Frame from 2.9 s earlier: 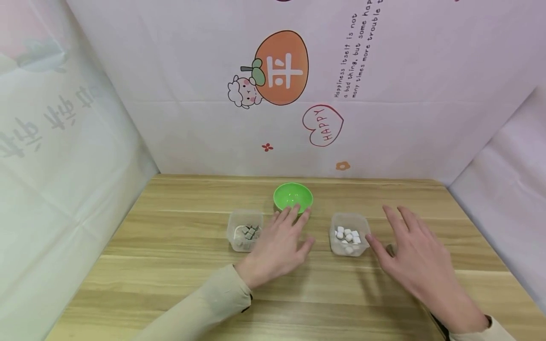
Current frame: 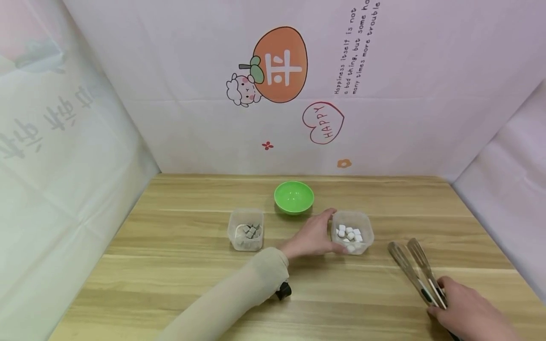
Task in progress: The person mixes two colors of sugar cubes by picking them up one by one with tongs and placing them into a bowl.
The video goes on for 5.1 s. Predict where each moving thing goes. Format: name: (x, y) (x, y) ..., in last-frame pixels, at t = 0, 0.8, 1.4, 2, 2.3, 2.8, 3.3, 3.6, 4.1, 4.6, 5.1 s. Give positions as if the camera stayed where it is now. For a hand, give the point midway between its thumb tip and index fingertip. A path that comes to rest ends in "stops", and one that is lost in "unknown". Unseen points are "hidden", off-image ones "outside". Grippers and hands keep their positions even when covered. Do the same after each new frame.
metal tongs with black grips: (430, 287) (431, 287) (430, 287) (431, 270) (434, 259) (454, 242) (459, 246) (463, 249) (466, 244) (459, 243) (456, 243)
right hand: (438, 301) (439, 309) (443, 310) (451, 281) (456, 258) (473, 227) unknown

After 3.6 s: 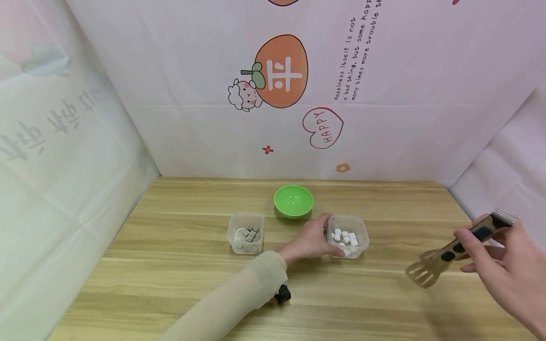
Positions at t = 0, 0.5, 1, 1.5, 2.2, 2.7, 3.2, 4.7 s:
metal tongs with black grips: (461, 246) (463, 241) (458, 240) (456, 240) (445, 230) (441, 223) (421, 218) (373, 214)
clear plastic tub of white sugar cubes: (347, 237) (347, 237) (346, 237) (345, 237) (345, 237) (341, 238) (338, 240) (326, 243)
left hand: (346, 236) (345, 235) (344, 235) (342, 235) (345, 237) (342, 238) (336, 237) (325, 242)
right hand: (469, 230) (458, 239) (452, 241) (447, 241) (438, 231) (430, 222) (414, 217) (369, 215)

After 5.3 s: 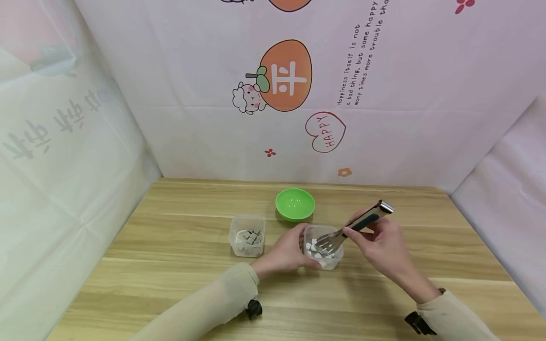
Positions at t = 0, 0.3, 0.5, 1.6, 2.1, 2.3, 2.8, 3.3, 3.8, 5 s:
metal tongs with black grips: (353, 227) (349, 228) (347, 227) (339, 228) (348, 222) (353, 217) (355, 196) (337, 185) (330, 187) (334, 220)
white sugar cube: hidden hidden hidden hidden hidden (316, 243) (314, 218) (304, 205) (300, 207) (294, 206)
right hand: (353, 226) (349, 227) (347, 227) (340, 228) (348, 220) (353, 213) (357, 192) (340, 178) (333, 181) (334, 220)

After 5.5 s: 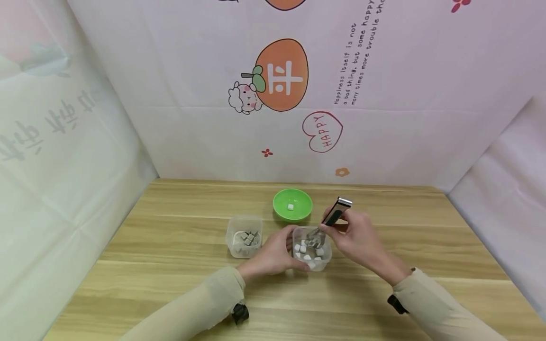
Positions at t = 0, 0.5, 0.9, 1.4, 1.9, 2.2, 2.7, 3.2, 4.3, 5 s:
metal tongs with black grips: (329, 222) (327, 224) (330, 222) (331, 227) (330, 224) (329, 226) (330, 226) (329, 226) (331, 220) (346, 202)
white sugar cube: hidden hidden hidden hidden hidden hidden hidden hidden (310, 244) (310, 230)
right hand: (327, 225) (325, 227) (329, 222) (330, 228) (330, 224) (328, 226) (329, 225) (329, 227) (330, 220) (347, 199)

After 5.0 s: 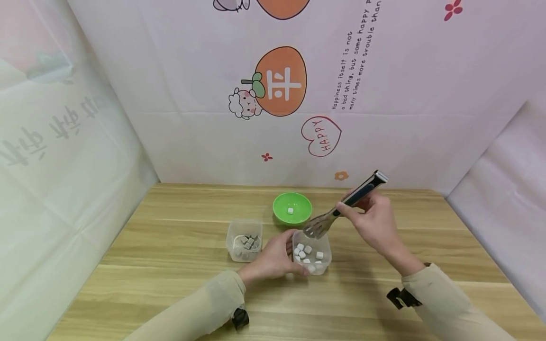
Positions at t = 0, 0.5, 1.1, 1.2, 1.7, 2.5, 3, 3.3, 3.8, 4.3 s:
metal tongs with black grips: (345, 205) (341, 187) (326, 187) (325, 187) (333, 186) (342, 212) (333, 221) stops
white sugar cube: (310, 232) (304, 214) (297, 211) (296, 211) (292, 219) stops
right hand: (346, 202) (343, 182) (329, 183) (329, 184) (336, 181) (343, 209) (333, 218) stops

